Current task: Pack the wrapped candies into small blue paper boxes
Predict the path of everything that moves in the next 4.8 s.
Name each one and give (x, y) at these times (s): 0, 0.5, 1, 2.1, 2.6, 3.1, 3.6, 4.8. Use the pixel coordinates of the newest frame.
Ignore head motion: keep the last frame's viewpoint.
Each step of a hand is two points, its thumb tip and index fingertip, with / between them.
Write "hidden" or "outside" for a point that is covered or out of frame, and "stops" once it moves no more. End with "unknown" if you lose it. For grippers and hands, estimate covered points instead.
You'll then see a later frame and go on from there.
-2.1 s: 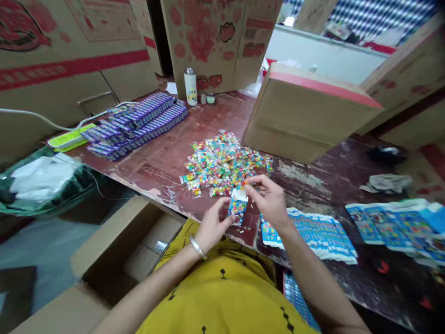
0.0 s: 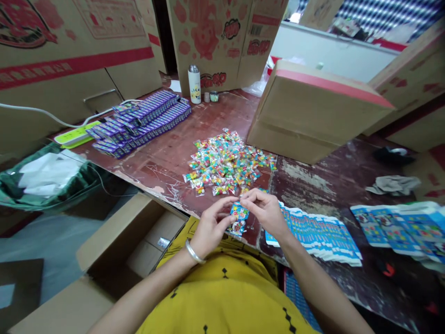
small blue paper box: (238, 219) (159, 225) (145, 244) stops
small blue paper box: hidden (273, 219) (259, 209) (239, 211) (244, 217) (239, 217) (238, 218) (241, 205)
left hand: (237, 217)/(238, 202) (168, 227)/(178, 209) (262, 230)/(255, 206) (242, 206)/(241, 204) (243, 213)/(243, 201) (238, 212)/(234, 198) (238, 214)/(240, 199) (242, 216)/(242, 204)
right hand: (242, 203)/(243, 209) (271, 214)/(271, 203) (267, 194)/(272, 198) (247, 207)/(250, 204) (249, 204)/(248, 202) (242, 203)/(246, 201) (243, 203)/(245, 207) (253, 181)/(252, 182)

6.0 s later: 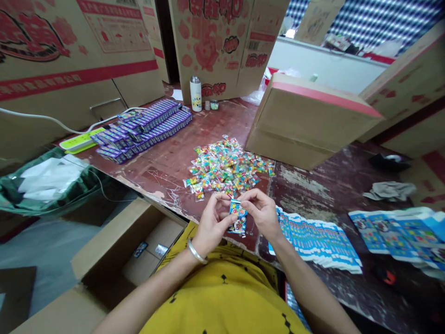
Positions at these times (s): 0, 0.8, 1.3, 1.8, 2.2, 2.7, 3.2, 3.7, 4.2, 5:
small blue paper box: (238, 217) (208, 220) hidden hidden hidden hidden (134, 277) stops
small blue paper box: hidden hidden hidden hidden hidden (236, 208) (230, 213) (227, 214) (228, 205) (227, 216)
stack of flat blue boxes: (316, 240) (316, 240) (316, 240) (309, 236) (267, 211) (271, 212) stops
left hand: (239, 217)/(230, 202) (220, 218)/(224, 207) (191, 229)/(194, 225) (302, 272)/(314, 256) (263, 245)/(277, 230) (243, 267)/(252, 235) (232, 230)/(231, 217) (230, 228)/(226, 210) (235, 218)/(232, 197) (230, 220)/(233, 217)
right hand: (241, 203)/(245, 200) (258, 205)/(253, 196) (272, 217)/(275, 199) (327, 233)/(344, 233) (279, 206)/(295, 199) (247, 198)/(244, 199) (227, 208)/(233, 197) (226, 204)/(229, 196) (239, 194)/(231, 195) (238, 217)/(239, 212)

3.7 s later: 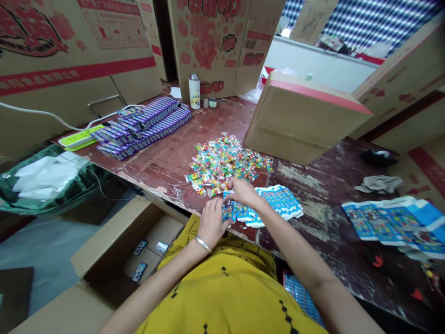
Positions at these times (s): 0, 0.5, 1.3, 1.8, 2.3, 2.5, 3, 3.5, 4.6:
small blue paper box: (229, 207) (231, 196) (230, 207) (234, 213) (229, 223) (226, 219) (224, 227) (207, 202) (230, 204)
left hand: (232, 220)/(227, 203) (237, 208)/(234, 189) (233, 210)/(235, 208) (231, 213)/(230, 197) (229, 216)/(222, 206) (226, 215)/(223, 203) (224, 217)/(224, 209) (203, 208)/(203, 200) (229, 207)/(223, 191)
right hand: (228, 197)/(230, 190) (241, 185)/(233, 187) (241, 207)/(241, 202) (239, 209)/(240, 197) (231, 206)/(235, 208) (230, 204)/(233, 204) (231, 211)/(228, 211) (234, 183)/(231, 183) (231, 199)/(230, 192)

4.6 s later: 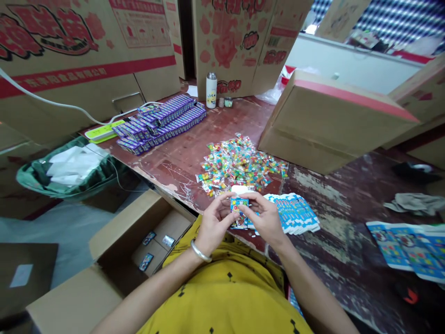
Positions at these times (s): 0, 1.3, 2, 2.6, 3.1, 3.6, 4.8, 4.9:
small blue paper box: (241, 211) (197, 217) hidden hidden hidden hidden hidden hidden
small blue paper box: (251, 210) (251, 210) (256, 207) (246, 209) (244, 212) (243, 216) (233, 228) (232, 231)
left hand: (240, 214)/(234, 195) (200, 219)/(206, 211) (255, 220)/(246, 205) (252, 212)/(255, 197) (243, 216)/(248, 212) (240, 215)/(240, 200) (233, 223)/(234, 209) (232, 224)/(233, 213)
right hand: (243, 206)/(242, 197) (263, 194)/(259, 192) (253, 188)/(257, 192) (252, 205)/(247, 194) (256, 209)/(254, 198) (247, 207)/(247, 199) (239, 217)/(239, 217) (239, 213)/(238, 215)

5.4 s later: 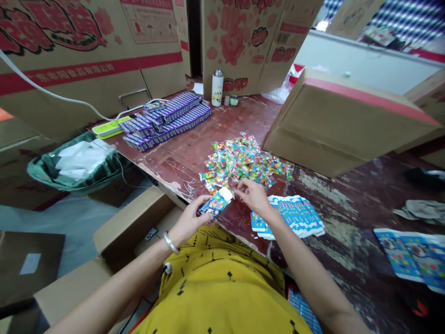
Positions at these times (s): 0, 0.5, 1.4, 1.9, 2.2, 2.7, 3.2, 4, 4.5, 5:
small blue paper box: (216, 203) (218, 200) (239, 209) (247, 217) (250, 219) (247, 219) (202, 219) (163, 246) stops
small blue paper box: hidden hidden hidden hidden hidden hidden (258, 211) (256, 207) (248, 230) (252, 213)
left hand: (216, 214)/(217, 201) (217, 206)/(216, 206) (239, 216)/(233, 198) (250, 221)/(245, 205) (253, 222)/(246, 206) (247, 223)/(246, 200) (206, 221)/(212, 213) (267, 224)/(256, 205) (254, 238)/(261, 225) (251, 217)/(244, 194)
right hand: (237, 192)/(238, 190) (237, 192)/(235, 184) (245, 200)/(241, 200) (253, 212)/(251, 203) (258, 207)/(260, 203) (251, 203)/(254, 206) (271, 196)/(267, 191) (262, 190)/(265, 198) (258, 232)/(261, 229) (256, 209)/(262, 195)

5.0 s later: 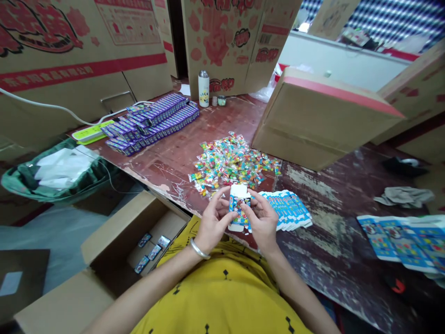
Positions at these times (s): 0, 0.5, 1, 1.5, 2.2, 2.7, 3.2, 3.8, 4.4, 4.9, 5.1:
small blue paper box: (238, 210) (235, 220) (232, 221) (220, 229) (203, 206) (223, 208) (233, 214) (231, 214) (218, 215) hidden hidden
wrapped candy: hidden hidden (214, 193) (214, 193) (231, 190) hidden hidden hidden hidden hidden hidden
left hand: (238, 214)/(230, 192) (236, 215)/(230, 201) (234, 218)/(232, 199) (220, 223)/(219, 213) (199, 216)/(203, 207) (224, 214)/(224, 198) (234, 217)/(227, 199) (231, 218)/(232, 195) (219, 216)/(215, 202) unknown
right hand: (243, 206)/(248, 192) (244, 203)/(248, 199) (235, 199)/(240, 204) (230, 202)/(227, 208) (235, 192)/(236, 189) (233, 195)/(229, 191) (238, 200)/(240, 199) (233, 197)/(238, 200) (212, 236)/(218, 199) (248, 205)/(251, 195) (251, 192)/(256, 194)

